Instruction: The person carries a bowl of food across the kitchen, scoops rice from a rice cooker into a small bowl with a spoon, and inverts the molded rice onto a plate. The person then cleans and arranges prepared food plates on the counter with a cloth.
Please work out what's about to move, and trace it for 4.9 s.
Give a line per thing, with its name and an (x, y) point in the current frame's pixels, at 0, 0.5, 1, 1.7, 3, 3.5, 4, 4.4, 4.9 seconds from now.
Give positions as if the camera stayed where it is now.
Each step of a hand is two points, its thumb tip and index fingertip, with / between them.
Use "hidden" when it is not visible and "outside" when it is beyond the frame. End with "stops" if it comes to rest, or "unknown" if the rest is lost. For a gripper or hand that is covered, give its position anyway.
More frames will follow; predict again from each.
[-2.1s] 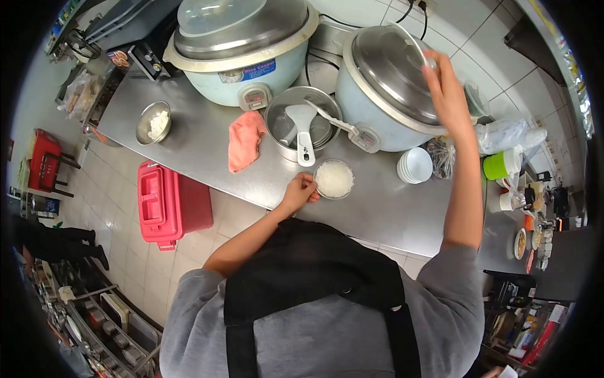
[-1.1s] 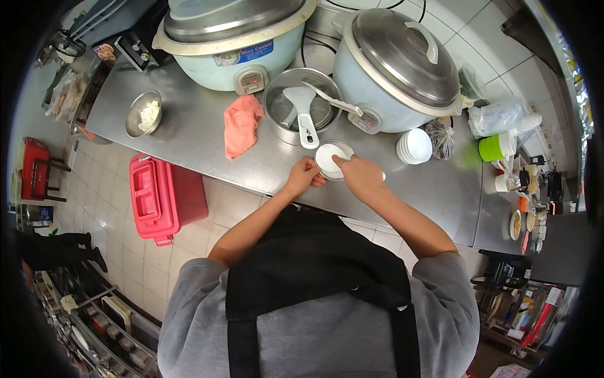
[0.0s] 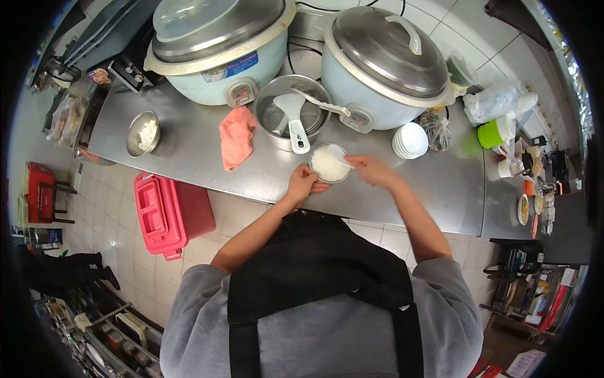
white round-headed rice paddle: (351, 165) (363, 162) (350, 171) (337, 169) (349, 157) (345, 157) (366, 167) (357, 171) (347, 180)
left hand: (317, 173)/(312, 173) (319, 178)/(315, 181) (319, 174)/(317, 178) (318, 174)/(317, 178) (315, 174)/(313, 177) (317, 176)/(316, 179) (314, 169)/(311, 173) (320, 178)/(320, 182) (321, 179)/(321, 184)
right hand: (354, 160)/(347, 157) (363, 167)/(357, 157) (351, 171)/(347, 161) (338, 171)/(331, 158) (348, 160)/(343, 156) (347, 157)/(342, 154) (365, 169)/(358, 164) (356, 175)/(352, 165) (348, 185)/(343, 172)

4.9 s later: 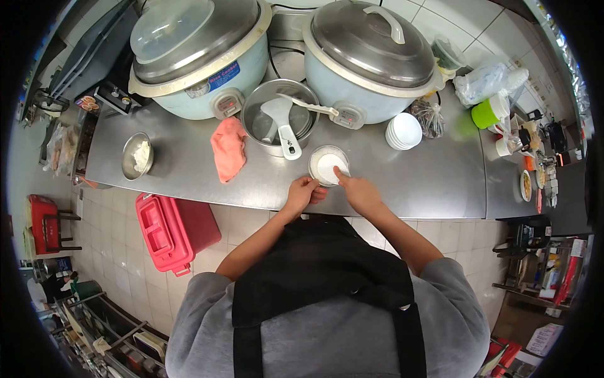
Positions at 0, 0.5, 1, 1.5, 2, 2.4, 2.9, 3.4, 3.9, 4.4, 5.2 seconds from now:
white round-headed rice paddle: (343, 180) (338, 167) (346, 158) (370, 169) (355, 173) (349, 158) (342, 170) (358, 166) (355, 174) (351, 185) (344, 170)
right hand: (345, 184)/(338, 171) (332, 164)/(330, 162) (340, 161)/(338, 160) (368, 170)/(363, 165) (356, 174)/(353, 167) (346, 163)/(343, 158) (340, 172)/(340, 170) (354, 172)/(349, 160) (357, 176)/(354, 166) (357, 182)/(357, 170) (338, 171)/(338, 166)

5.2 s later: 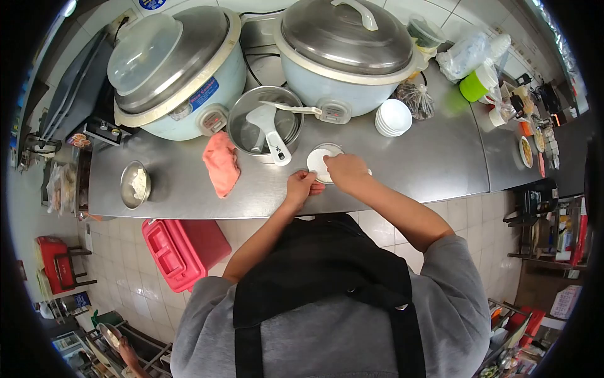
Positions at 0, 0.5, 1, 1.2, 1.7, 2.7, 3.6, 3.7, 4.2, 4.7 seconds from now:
small metal rice mold bowl: (327, 163) (331, 167) (330, 167) (331, 167) (326, 166) (331, 165) (273, 296) (271, 322) outside outside
white round-headed rice paddle: (338, 166) (341, 161) (347, 171) (343, 175) (344, 174) (265, 119) (265, 119) (265, 119) hidden hidden
left hand: (314, 171)/(316, 177) (316, 173)/(316, 178) (314, 174)/(316, 180) (314, 175)/(316, 181) (309, 175)/(310, 178) (340, 187)/(338, 144) (297, 290)/(253, 293) (293, 315)/(250, 324) (281, 377)/outside outside
right hand: (331, 170)/(330, 164) (342, 163)/(339, 157) (344, 175)/(337, 163) (342, 180)/(336, 166) (347, 174)/(344, 161) (363, 144)/(358, 138) (278, 241)/(261, 240) (267, 293)/(256, 292) (249, 371)/(259, 376) outside

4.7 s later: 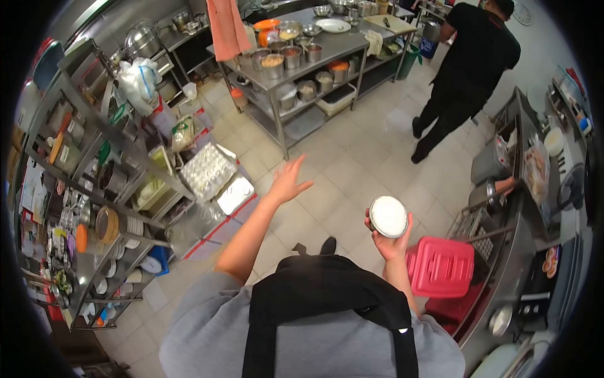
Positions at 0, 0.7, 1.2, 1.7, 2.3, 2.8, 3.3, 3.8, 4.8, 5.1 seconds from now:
small metal rice mold bowl: (388, 217) (364, 75) (362, 24) (328, 21) (327, 26) (327, 29) (328, 28) stops
left hand: (311, 190)/(300, 160) (282, 181)/(274, 182) (316, 110)/(313, 111) (329, 127)/(329, 129) (348, 117)/(346, 122) (344, 28)/(342, 30) (331, 29)/(326, 26) (332, 30)/(326, 27) (325, 26)/(322, 27) (324, 24)/(320, 25)
right hand: (412, 213)/(381, 203) (380, 70)/(358, 69) (372, 19)/(360, 21) (325, 20)/(325, 20) (323, 28)/(324, 22) (331, 25)/(330, 27) (329, 28)/(329, 28) (329, 29)/(327, 28) (330, 23)/(329, 26) (329, 20)/(329, 23)

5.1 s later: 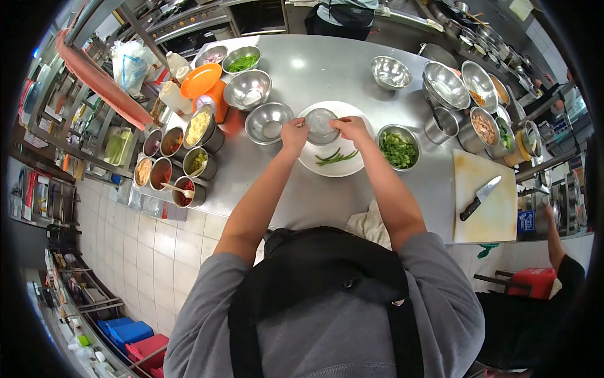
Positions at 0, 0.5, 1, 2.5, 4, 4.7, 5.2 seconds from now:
small metal rice mold bowl: (321, 127) (348, 96) (375, 107) (313, 174) (292, 196) (288, 205) (233, 211)
white plate with green garnish: (333, 139) (333, 139) (332, 139) (329, 127) stops
left hand: (309, 126)/(304, 120) (294, 151)/(289, 151) (300, 155)/(300, 155) (300, 178)/(304, 177) (279, 200)/(276, 198) (274, 211)/(273, 207) (224, 225)/(224, 214)
right hand: (330, 122)/(337, 123) (352, 116)/(359, 107) (370, 123)/(374, 107) (331, 192)/(328, 186) (370, 129)/(374, 120) (379, 124)/(379, 116) (290, 163)/(283, 146)

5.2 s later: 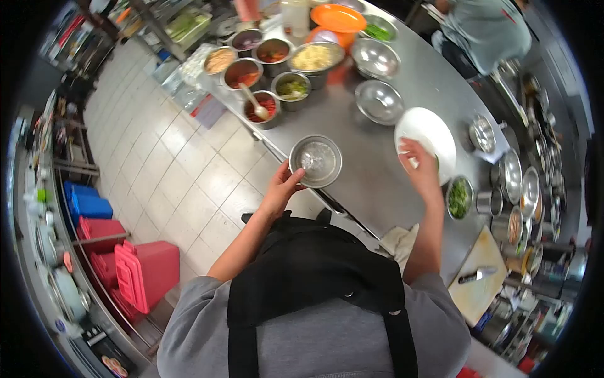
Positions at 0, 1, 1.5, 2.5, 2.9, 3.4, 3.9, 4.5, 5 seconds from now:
small metal rice mold bowl: (315, 162) (115, 219) (80, 222) (47, 246) hidden hidden hidden hidden hidden
salmon pink cloth: hidden (68, 261) (68, 261) (68, 261) (67, 261) (48, 190) (44, 135) (52, 117) (52, 110)
left hand: (301, 170)/(300, 158) (113, 228)/(120, 226) (80, 228)/(85, 227) (49, 245)/(47, 251) (70, 254)/(69, 260) (50, 190)/(49, 190) (46, 137)/(46, 136) (41, 139)/(42, 140) (42, 135)/(43, 136)
right hand: (402, 157)/(405, 139) (236, 159)/(243, 161) (101, 155)/(103, 156) (120, 141)/(121, 142) (79, 148)/(81, 148) (76, 136)/(78, 135) (51, 124)/(53, 131) (53, 115)/(54, 118) (53, 107)/(54, 108)

